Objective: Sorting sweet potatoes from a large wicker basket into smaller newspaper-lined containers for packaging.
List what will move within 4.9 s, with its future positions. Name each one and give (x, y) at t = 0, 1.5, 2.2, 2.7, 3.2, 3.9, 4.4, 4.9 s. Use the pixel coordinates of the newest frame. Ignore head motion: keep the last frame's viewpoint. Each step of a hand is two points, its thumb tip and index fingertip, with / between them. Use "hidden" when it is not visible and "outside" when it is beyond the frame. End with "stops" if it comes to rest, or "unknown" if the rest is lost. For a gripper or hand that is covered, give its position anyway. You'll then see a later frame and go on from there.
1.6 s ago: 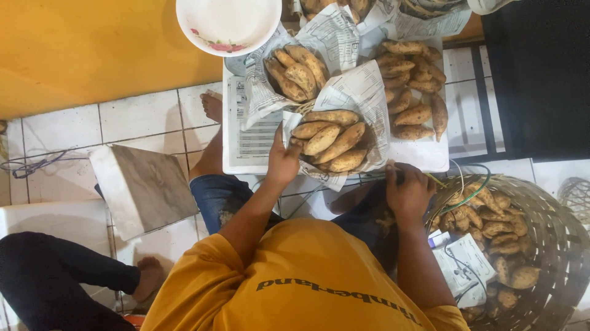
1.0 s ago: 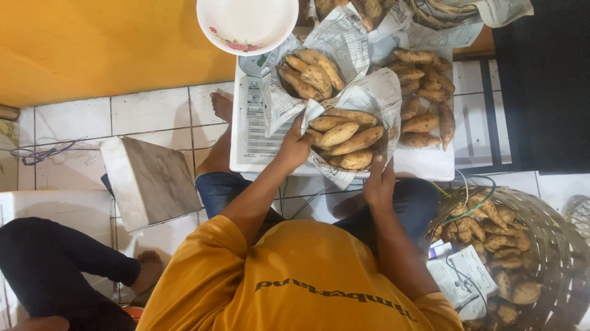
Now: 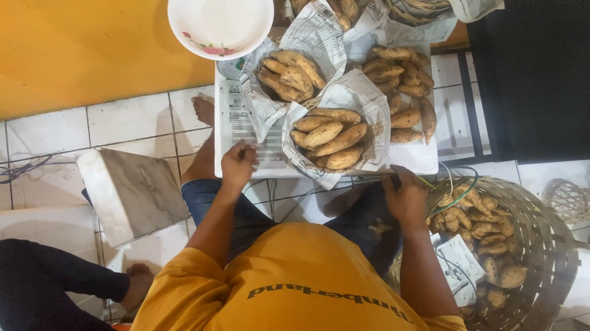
left hand: (254, 149)/(255, 149) (271, 140)/(268, 164) (268, 142)/(268, 164) (269, 145)/(268, 165) (268, 145)/(268, 165) (269, 144)/(268, 164) (268, 144)/(267, 165) (264, 151)/(266, 155)
right hand: (384, 177)/(392, 165) (380, 182)/(388, 173) (378, 182)/(385, 176) (371, 178)/(384, 174) (372, 178)/(383, 177) (373, 177)/(381, 174) (369, 177)/(382, 174) (391, 170)/(390, 166)

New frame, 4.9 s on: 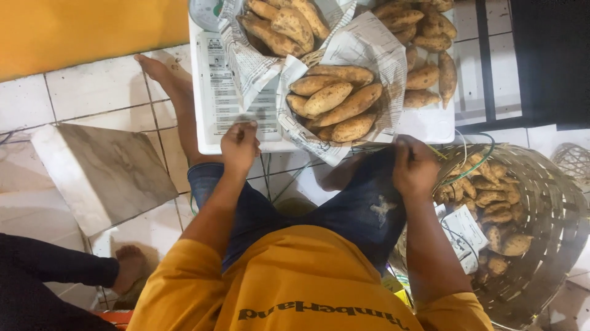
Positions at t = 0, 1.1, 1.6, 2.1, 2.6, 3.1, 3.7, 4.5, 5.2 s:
newspaper-lined basket of sweet potatoes: (336, 103) (313, 121) (310, 122) (302, 117) (299, 122) stops
plump pale sweet potato: hidden hidden hidden hidden hidden hidden hidden (376, 176) (304, 192)
small slender sweet potato: hidden hidden hidden hidden hidden hidden hidden (369, 204) (317, 219)
left hand: (254, 123)/(257, 127) (271, 116)/(276, 91) (261, 116)/(268, 109) (248, 103)/(259, 106) (245, 119)/(242, 126) (246, 121)/(242, 129) (248, 123)/(242, 120) (257, 160)/(261, 169) (298, 186)/(307, 180)
right hand: (403, 142)/(402, 138) (357, 145)/(361, 128) (345, 136)/(353, 117) (337, 137)/(345, 113) (374, 87)/(376, 72) (347, 51)/(348, 40) (357, 74)/(353, 68) (351, 210)/(368, 191) (305, 232)/(306, 210)

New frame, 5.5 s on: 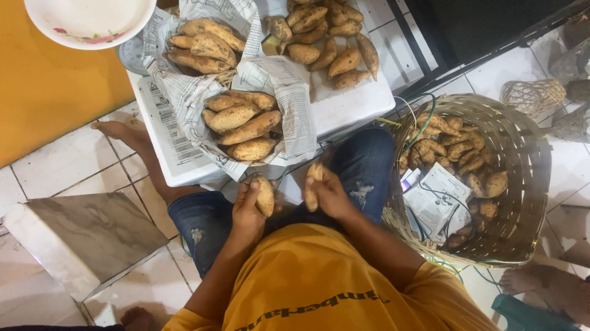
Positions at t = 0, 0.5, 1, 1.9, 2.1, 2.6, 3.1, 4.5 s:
plump pale sweet potato: (264, 196) (273, 200) (270, 197) (274, 197) (274, 197) (276, 197) (280, 194) (273, 195)
small slender sweet potato: (313, 186) (309, 195) (306, 195) (308, 192) (308, 184) (304, 187) (306, 184) (302, 182)
left hand: (255, 183)/(261, 177) (273, 190)/(275, 178) (271, 188)/(273, 178) (276, 186)/(277, 177) (276, 182)/(283, 178) (267, 178)/(286, 193) (286, 183)/(285, 181) (266, 178)/(279, 187)
right hand: (307, 178)/(306, 180) (306, 178)/(302, 182) (305, 170)/(295, 182) (303, 157)/(295, 178) (309, 157)/(296, 172) (300, 161)/(293, 169) (306, 161)/(300, 166) (304, 157)/(299, 159)

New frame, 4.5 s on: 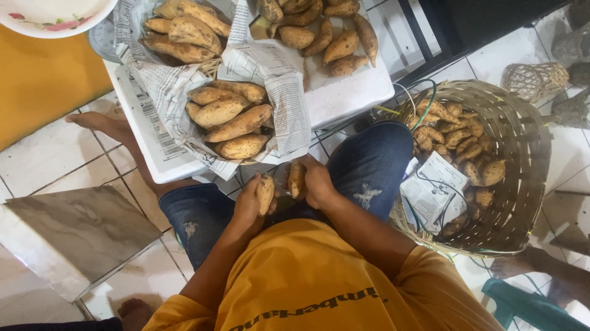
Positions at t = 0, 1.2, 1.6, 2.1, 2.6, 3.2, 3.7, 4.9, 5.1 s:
plump pale sweet potato: (265, 194) (265, 192) (262, 190) (216, 198) (48, 124) outside outside stops
small slender sweet potato: (296, 179) (288, 182) (284, 184) (289, 184) (279, 192) (284, 190) (284, 186) (289, 190) (284, 185)
left hand: (258, 176)/(271, 185) (260, 176)/(267, 174) (260, 171)/(263, 177) (211, 184)/(215, 187) (69, 126)/(41, 121) (83, 2)/outside (96, 19)/outside (295, 179)/(294, 179) (289, 186)/(286, 175)
right hand: (297, 154)/(292, 155) (284, 167)/(284, 156) (282, 168)/(278, 167) (279, 165)/(281, 171) (267, 171)/(266, 174) (271, 170)/(276, 183) (276, 167)/(277, 175) (291, 159)/(286, 162) (286, 164)/(287, 160)

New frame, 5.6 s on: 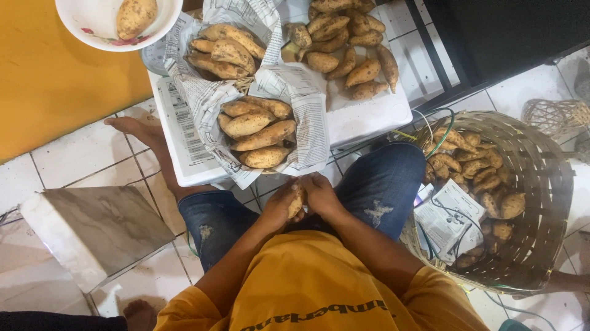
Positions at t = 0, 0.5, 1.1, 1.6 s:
small slender sweet potato: (296, 201) (296, 193) (300, 189) (305, 198)
left hand: (297, 184)/(304, 191) (304, 201)/(288, 177) (305, 198)/(292, 180) (305, 192)/(303, 181)
right hand: (301, 179)/(295, 182) (297, 180)/(300, 179) (308, 176)/(308, 167) (311, 176)/(306, 172)

